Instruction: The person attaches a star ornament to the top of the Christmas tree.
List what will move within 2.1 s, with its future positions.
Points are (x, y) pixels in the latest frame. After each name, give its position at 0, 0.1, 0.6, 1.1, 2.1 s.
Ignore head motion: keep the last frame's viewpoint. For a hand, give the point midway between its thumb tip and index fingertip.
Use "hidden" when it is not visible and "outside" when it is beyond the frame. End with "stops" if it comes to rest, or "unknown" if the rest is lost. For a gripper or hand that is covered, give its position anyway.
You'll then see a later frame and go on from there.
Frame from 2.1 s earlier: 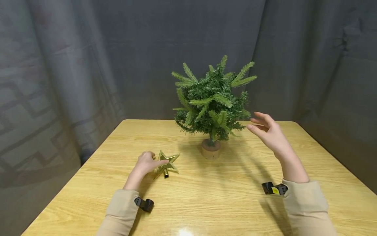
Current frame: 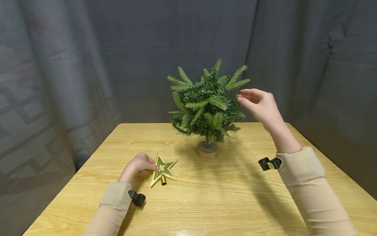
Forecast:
gold star tree topper: (163, 169) (163, 169) (162, 165) (159, 154) (144, 119)
left hand: (158, 169) (158, 168) (156, 164) (151, 153) (136, 118)
right hand: (242, 94) (241, 91) (235, 83) (228, 75) (218, 74)

